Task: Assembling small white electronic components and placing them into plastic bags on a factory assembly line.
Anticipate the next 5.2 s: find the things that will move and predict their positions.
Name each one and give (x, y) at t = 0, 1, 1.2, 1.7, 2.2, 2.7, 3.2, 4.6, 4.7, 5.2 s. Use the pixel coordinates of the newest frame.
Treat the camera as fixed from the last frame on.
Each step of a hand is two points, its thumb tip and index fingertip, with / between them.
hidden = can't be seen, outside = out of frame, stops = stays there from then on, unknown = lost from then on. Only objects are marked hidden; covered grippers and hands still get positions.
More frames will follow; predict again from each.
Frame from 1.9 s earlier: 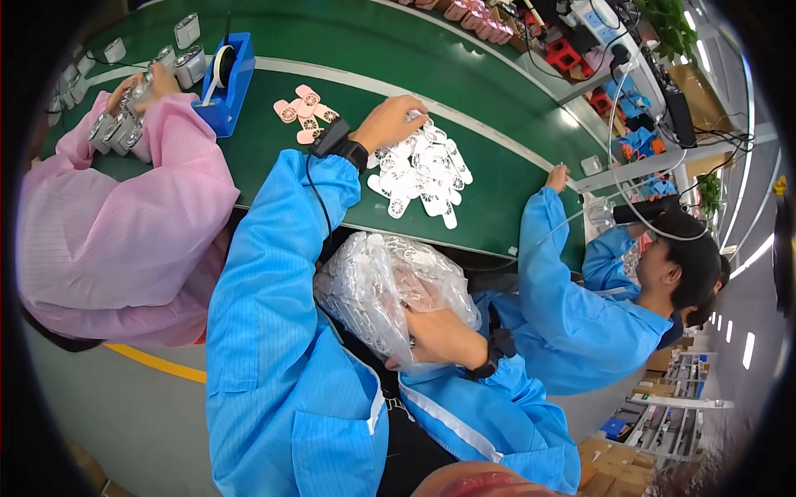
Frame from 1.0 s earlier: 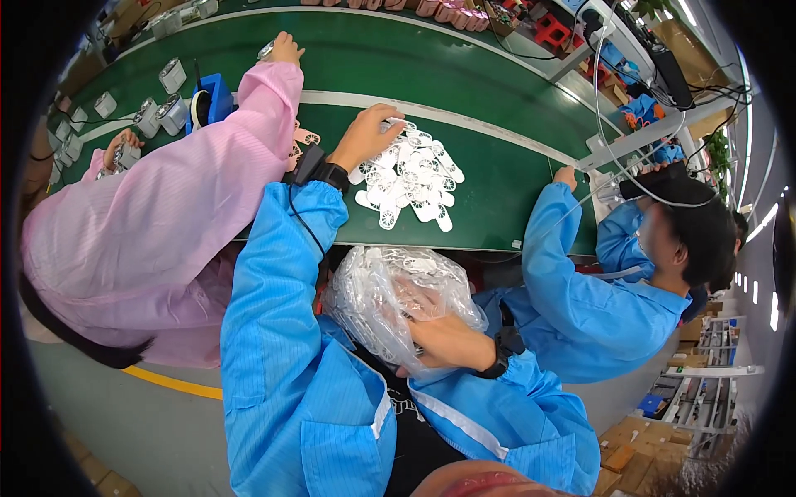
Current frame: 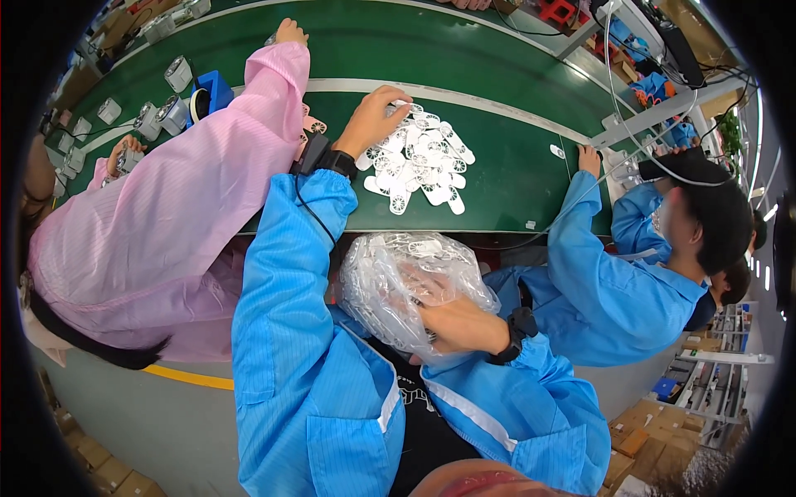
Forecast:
white mini fan body: hidden (302, 34) (302, 34) (302, 34) (302, 34) (318, 32) (407, 74) (407, 137) stops
white oval grille cover: hidden hidden hidden (458, 87) (488, 74) (511, 69) (511, 61) (481, 70) stops
right hand: (419, 358)/(386, 297) (458, 294)/(419, 245) (493, 253)/(462, 228) (454, 91)/(459, 82) (483, 75)/(483, 75) (511, 63)/(504, 66) (512, 62)/(514, 57) (482, 66)/(478, 64) (482, 66)/(479, 63) (486, 69)/(484, 61)

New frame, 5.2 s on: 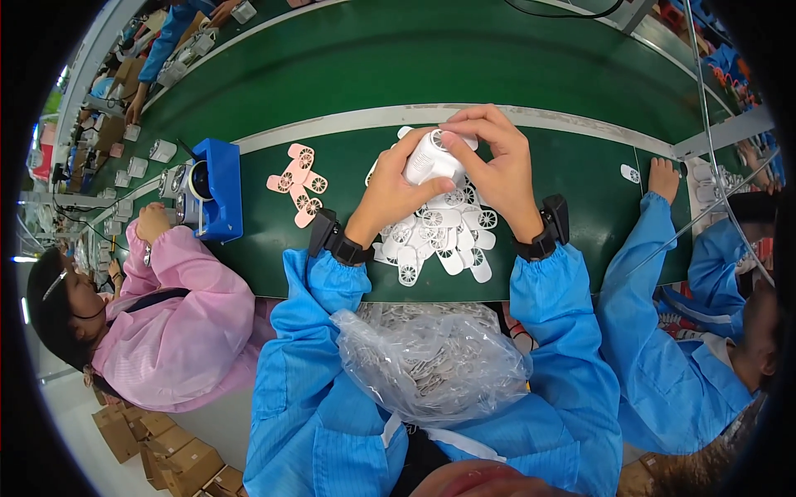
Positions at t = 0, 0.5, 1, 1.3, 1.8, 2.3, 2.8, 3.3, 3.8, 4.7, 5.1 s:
white mini fan body: (432, 160) (418, 153) (417, 153) (419, 155) (424, 158) (427, 155) (419, 155) (412, 170) (442, 185) stops
white oval grille cover: (448, 140) (432, 133) (429, 133) (428, 136) (434, 138) (439, 132) hidden hidden hidden hidden hidden
left hand: (457, 183)/(441, 135) (447, 176)/(424, 119) (443, 178)/(420, 116) (442, 183)/(420, 115) (446, 186)/(419, 117) (446, 170)/(422, 121) (376, 140)/(393, 117) (329, 152)/(357, 126) (363, 168)/(375, 147) (366, 167)/(378, 148) (375, 160)/(382, 142)
right hand: (448, 139)/(444, 123) (447, 147)/(434, 123) (444, 147)/(434, 124) (444, 149)/(433, 129) (449, 153)/(437, 133) (446, 151)/(438, 125) (403, 189)/(415, 121) (374, 209)/(398, 130) (396, 182)/(422, 133) (396, 182)/(421, 129) (403, 176)/(425, 125)

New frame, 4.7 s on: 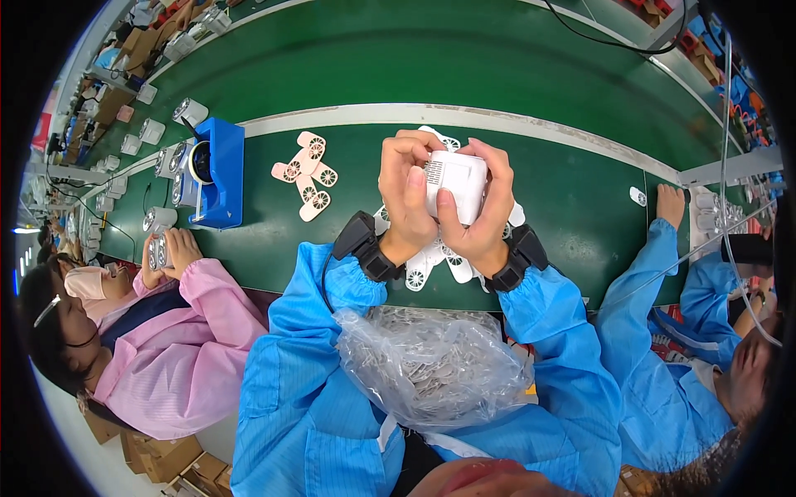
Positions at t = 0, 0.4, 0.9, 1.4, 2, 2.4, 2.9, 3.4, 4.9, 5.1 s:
white mini fan body: (455, 188) (465, 186) (467, 187) (468, 185) (470, 186) (512, 160) (467, 147) (494, 96) hidden hidden
left hand: (416, 171)/(426, 152) (427, 165)/(430, 146) (430, 169)/(434, 148) (429, 164)/(435, 144) (434, 162)/(439, 142) (492, 179)/(488, 133) (472, 172)/(459, 123) (418, 170)/(409, 129) (452, 221)/(453, 195) (456, 232)/(451, 201)
right hand: (439, 190)/(476, 139) (448, 185)/(483, 136) (449, 189)/(476, 146) (448, 188)/(484, 138) (455, 183)/(498, 135) (527, 150)/(536, 122) (462, 175)/(476, 135) (467, 102)/(503, 88) (448, 316)/(453, 291) (420, 419)/(408, 405)

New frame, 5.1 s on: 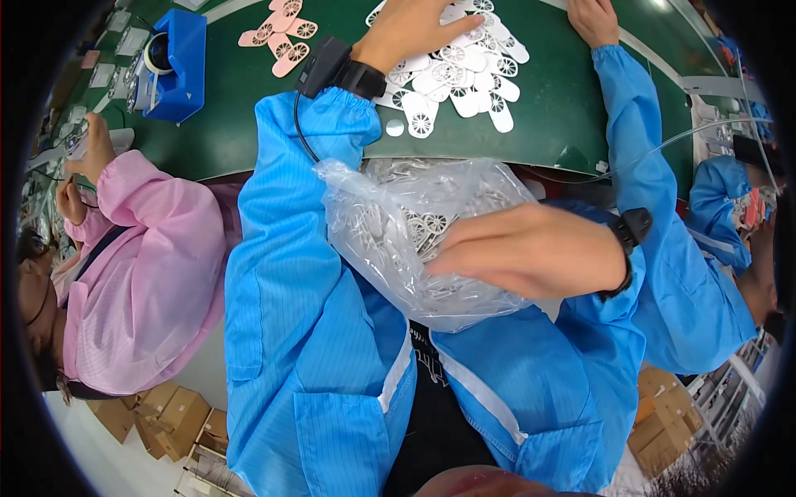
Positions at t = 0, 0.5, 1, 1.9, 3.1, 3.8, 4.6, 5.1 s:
stack of white grille covers: hidden hidden hidden hidden (452, 224) (486, 212) outside (463, 6)
left hand: (477, 19)/outside (461, 29)/(449, 3) (464, 23)/outside (460, 20)/outside (454, 19)/outside (454, 15)/outside outside outside
right hand: (470, 267)/(448, 237) (422, 252)/(387, 230) (424, 245)/(413, 227) (432, 245)/(416, 221) (426, 228)/(416, 201) (451, 215)/(444, 178) outside outside

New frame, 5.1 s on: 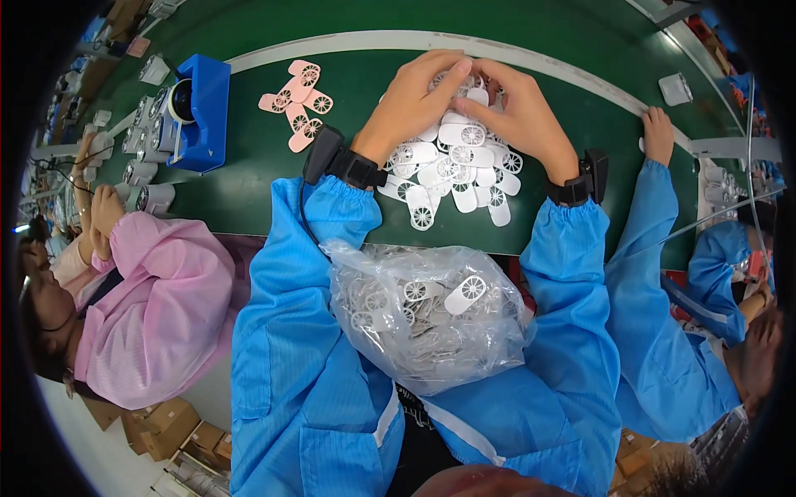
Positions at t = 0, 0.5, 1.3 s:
stack of white grille covers: (470, 97) (469, 120) (469, 120)
left hand: (466, 68)/(467, 61) (482, 92)/(478, 73) (458, 112)/(454, 83)
right hand: (459, 103)/(463, 72) (492, 87)/(498, 83) (452, 316)/(442, 306)

